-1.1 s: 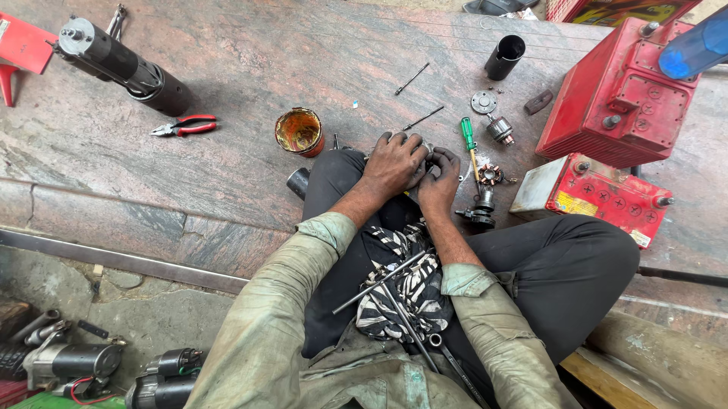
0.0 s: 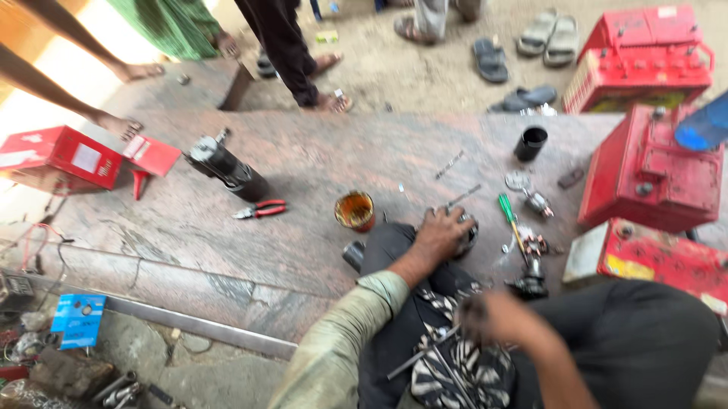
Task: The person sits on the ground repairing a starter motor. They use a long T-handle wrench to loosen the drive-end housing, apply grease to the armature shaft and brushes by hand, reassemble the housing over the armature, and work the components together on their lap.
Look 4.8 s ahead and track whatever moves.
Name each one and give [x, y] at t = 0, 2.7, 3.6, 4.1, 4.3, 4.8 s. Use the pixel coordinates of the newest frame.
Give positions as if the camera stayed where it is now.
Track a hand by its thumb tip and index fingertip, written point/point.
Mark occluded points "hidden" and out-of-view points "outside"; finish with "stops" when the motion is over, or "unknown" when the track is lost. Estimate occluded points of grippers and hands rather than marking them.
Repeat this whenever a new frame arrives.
long T-handle socket wrench: [446, 369] hidden [532, 193] [513, 187] [510, 189] [507, 191]
starter motor housing with solenoid: [464, 233] [465, 241] [454, 217] [468, 202] [468, 201] [460, 201]
left hand: [465, 239]/[474, 221] [470, 231]/[467, 225] [469, 220]/[467, 215] [466, 209]/[464, 191] [465, 208]/[464, 185] [460, 215]/[458, 178]
right hand: [463, 320]/[464, 319] [469, 336]/[472, 332] [542, 148]/[533, 148] [537, 162]/[534, 159] [534, 167]/[529, 163] [523, 175]/[525, 167]

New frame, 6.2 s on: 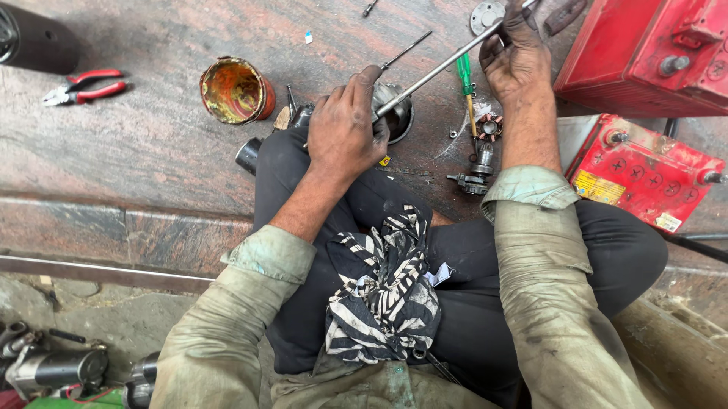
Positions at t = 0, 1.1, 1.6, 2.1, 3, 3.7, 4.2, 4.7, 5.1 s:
long T-handle socket wrench: [457, 56] [473, 74] [472, 74] [470, 63] [478, 83] [480, 94] [481, 90] [473, 95] [487, 93]
starter motor housing with solenoid: [388, 111] [382, 137] [375, 129] [372, 125] [361, 129] stops
left hand: [377, 121]/[374, 66] [370, 142]/[373, 93] [369, 144]/[366, 100] [357, 149]/[361, 93] [342, 135]/[354, 102] [347, 141]/[354, 103] [345, 144]/[352, 101] [337, 144]/[352, 104] [339, 140]/[356, 105]
right hand: [517, 3]/[512, 5] [522, 42]/[523, 34] [515, 42]/[517, 29] [505, 42]/[506, 26] [576, 36]/[579, 34] [582, 58]/[575, 77] [586, 72]/[572, 57] [589, 82]/[571, 68] [579, 61]/[562, 77]

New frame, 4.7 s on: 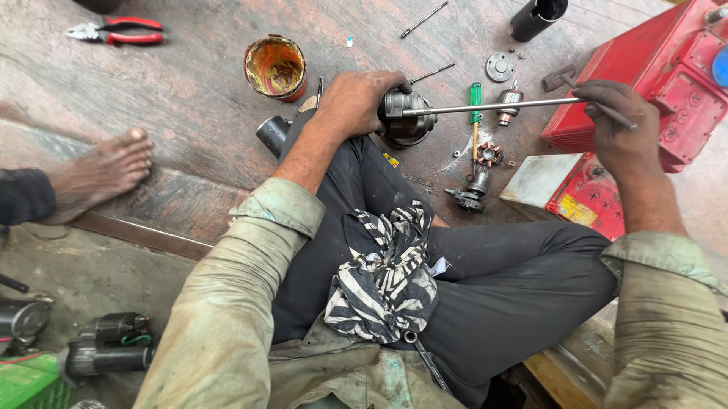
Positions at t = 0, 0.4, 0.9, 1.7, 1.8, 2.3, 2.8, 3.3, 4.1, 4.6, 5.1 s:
long T-handle socket wrench: [500, 106] [500, 116] [515, 103] [530, 103] [523, 103] [514, 106] [504, 106] [497, 102] [500, 99] [494, 104] [493, 87]
right hand: [593, 109]/[583, 95] [578, 102]/[562, 114] [589, 111]/[594, 99] [612, 77]/[603, 112] [606, 79]/[598, 111] [590, 85]/[583, 119] [564, 116]/[553, 111] [567, 95]/[559, 103] [579, 98]/[567, 104] [571, 104]/[578, 74] [557, 102]/[560, 78]

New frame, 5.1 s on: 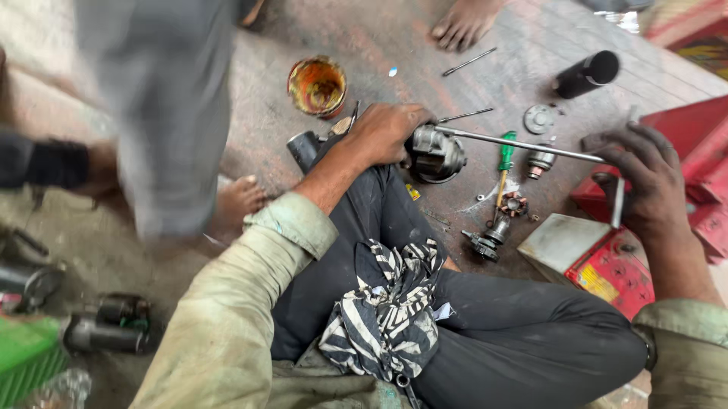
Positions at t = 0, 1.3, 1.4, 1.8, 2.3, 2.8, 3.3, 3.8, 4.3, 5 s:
long T-handle socket wrench: [529, 147] [532, 164] [536, 162] [537, 173] [525, 179] [543, 169] [540, 168] [549, 164] [543, 174] [544, 175]
right hand: [593, 174]/[600, 152] [613, 175]/[605, 167] [614, 178]/[615, 175] [606, 150]/[608, 160] [598, 176]/[625, 157] [636, 195]/[628, 178] [635, 166]/[624, 185] [642, 161]/[643, 163] [626, 171]/[662, 178] [614, 172]/[658, 176]

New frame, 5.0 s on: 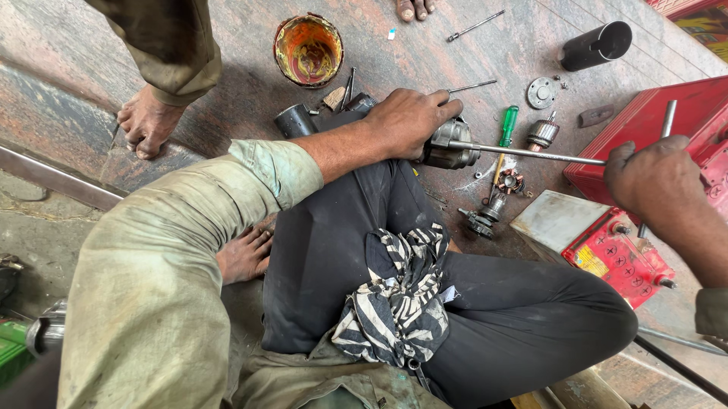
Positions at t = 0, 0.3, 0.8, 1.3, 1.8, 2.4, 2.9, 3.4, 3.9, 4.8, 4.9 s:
long T-handle socket wrench: [552, 157] [557, 147] [556, 196] [486, 209] [471, 209] stops
starter motor housing with solenoid: [447, 143] [449, 141] [459, 149] [458, 144] [461, 145] [454, 128] [463, 135] [471, 150] [461, 152] [460, 145] [459, 143]
left hand: [414, 142]/[453, 108] [421, 139]/[447, 110] [464, 149]/[466, 117] [476, 153]/[456, 128] [478, 138]/[454, 118] [457, 96]/[443, 121] [443, 87]/[448, 120] [467, 131]/[494, 114] [454, 142]/[454, 137] [457, 155]/[492, 100] [455, 154]/[486, 101]
right hand: [624, 158]/[666, 162] [636, 139]/[651, 154] [620, 174]/[629, 180] [492, 172]/[498, 164] [451, 187]/[491, 135] [467, 164]/[478, 119] [476, 173]/[486, 129] [479, 150]/[488, 134] [477, 148]/[485, 132] [476, 145]/[482, 138] [474, 145]/[481, 138]

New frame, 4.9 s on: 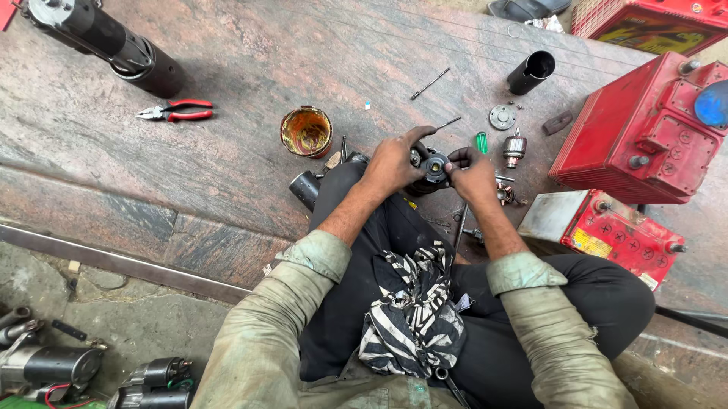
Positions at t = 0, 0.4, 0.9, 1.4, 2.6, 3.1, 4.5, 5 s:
small armature with copper commutator: [514, 149] [514, 149] [514, 149] [514, 149] [514, 149] [514, 149] [501, 168] [453, 207]
left hand: [424, 171]/[432, 128] [428, 177]/[432, 133] [431, 138]/[433, 130] [430, 152]/[434, 142] [455, 254]/[460, 246] [460, 270]/[445, 253] [464, 234]/[451, 183] [465, 231]/[458, 200]
right hand: [446, 166]/[451, 160] [454, 161]/[457, 160] [449, 163]/[455, 163] [450, 161]/[456, 157] [527, 88]/[561, 61] [524, 169]/[535, 165] [491, 182]/[506, 168] [497, 235]/[500, 208]

